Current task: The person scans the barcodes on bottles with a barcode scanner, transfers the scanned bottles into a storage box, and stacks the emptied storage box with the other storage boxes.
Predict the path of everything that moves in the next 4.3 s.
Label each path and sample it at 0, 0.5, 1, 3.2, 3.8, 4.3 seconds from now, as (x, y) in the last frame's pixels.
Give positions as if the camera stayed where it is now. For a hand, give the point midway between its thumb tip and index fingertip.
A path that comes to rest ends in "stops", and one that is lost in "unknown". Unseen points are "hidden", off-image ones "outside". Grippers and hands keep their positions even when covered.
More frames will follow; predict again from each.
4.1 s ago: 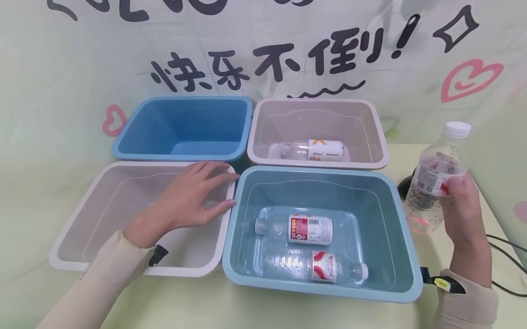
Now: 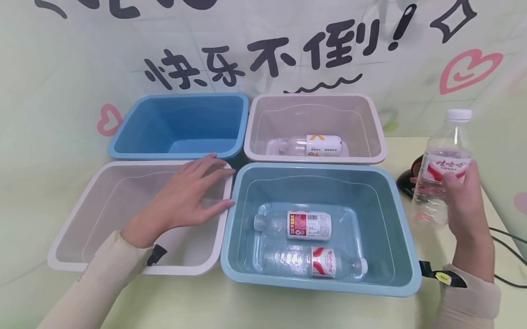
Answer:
clear ribbed water bottle with red and white label: (443, 170) (441, 172) (437, 169) (429, 172) (424, 177) (425, 175)
right hand: (435, 160) (437, 166) (429, 170) (421, 175) (419, 181) (419, 178)

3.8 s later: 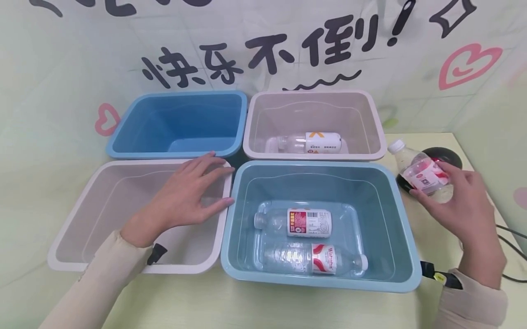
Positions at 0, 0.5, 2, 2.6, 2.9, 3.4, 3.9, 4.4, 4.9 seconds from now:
clear ribbed water bottle with red and white label: (424, 174) (425, 171) (378, 107) (316, 94) (280, 97) (226, 93) (197, 90) (179, 100) (167, 117)
right hand: (419, 178) (419, 175) (374, 115) (320, 104) (290, 107) (235, 101) (208, 97) (192, 105) (183, 112)

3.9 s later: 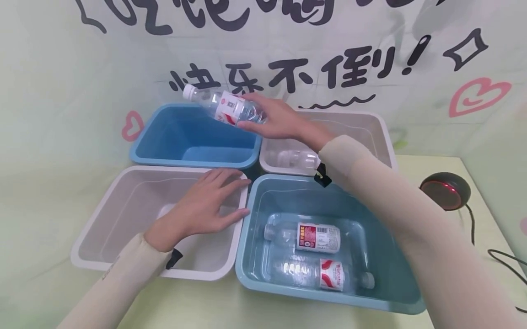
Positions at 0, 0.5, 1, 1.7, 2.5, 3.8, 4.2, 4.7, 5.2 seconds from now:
clear ribbed water bottle with red and white label: (226, 107) (209, 114) (196, 128) (223, 149) stops
wide clear bottle with white label and orange V: (302, 237) (302, 237) (302, 237) (302, 237) (302, 237) (302, 233) (303, 231) (304, 226) (302, 222)
right hand: (232, 112) (216, 117) (207, 123) (258, 151) (274, 208) (283, 233) (287, 231) (287, 227) (285, 223)

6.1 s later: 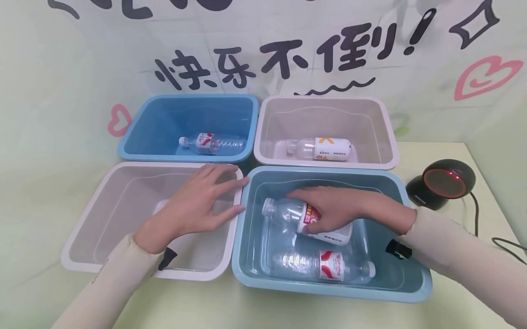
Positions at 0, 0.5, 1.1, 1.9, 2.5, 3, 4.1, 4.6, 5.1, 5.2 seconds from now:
wide clear bottle with white label and orange V: (308, 219) (313, 218) (358, 197) (434, 171) (448, 178) (450, 175) (454, 178) (459, 179) (452, 177) (451, 178)
right hand: (287, 216) (293, 213) (343, 186) (432, 158) (450, 171) (449, 170) (440, 169) (456, 168) (442, 169) (442, 169)

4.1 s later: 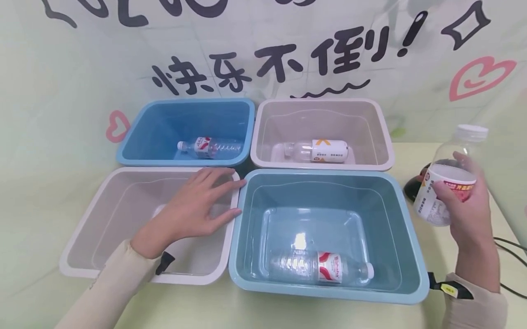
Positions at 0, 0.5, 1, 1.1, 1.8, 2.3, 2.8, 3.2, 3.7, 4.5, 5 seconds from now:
wide clear bottle with white label and orange V: (449, 178) (454, 179) (447, 177) (446, 178) (451, 178) (451, 181) (447, 179) (445, 178) (448, 178) (450, 176) (462, 178)
right hand: (435, 169) (451, 168) (437, 169) (437, 169) (440, 170) (447, 174) (443, 171) (436, 168) (440, 169) (443, 170) (453, 171)

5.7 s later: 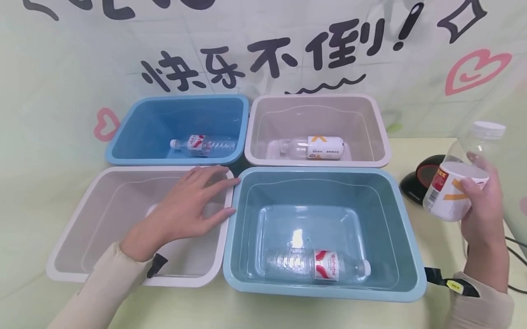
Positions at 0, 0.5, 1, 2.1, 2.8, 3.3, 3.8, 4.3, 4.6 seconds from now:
wide clear bottle with white label and orange V: (462, 174) (460, 173) (461, 175) (456, 172) (457, 170) (449, 170) (444, 169) stops
right hand: (454, 165) (449, 166) (446, 168) (449, 168) (448, 168) (442, 169) (435, 170) (430, 171) (431, 172)

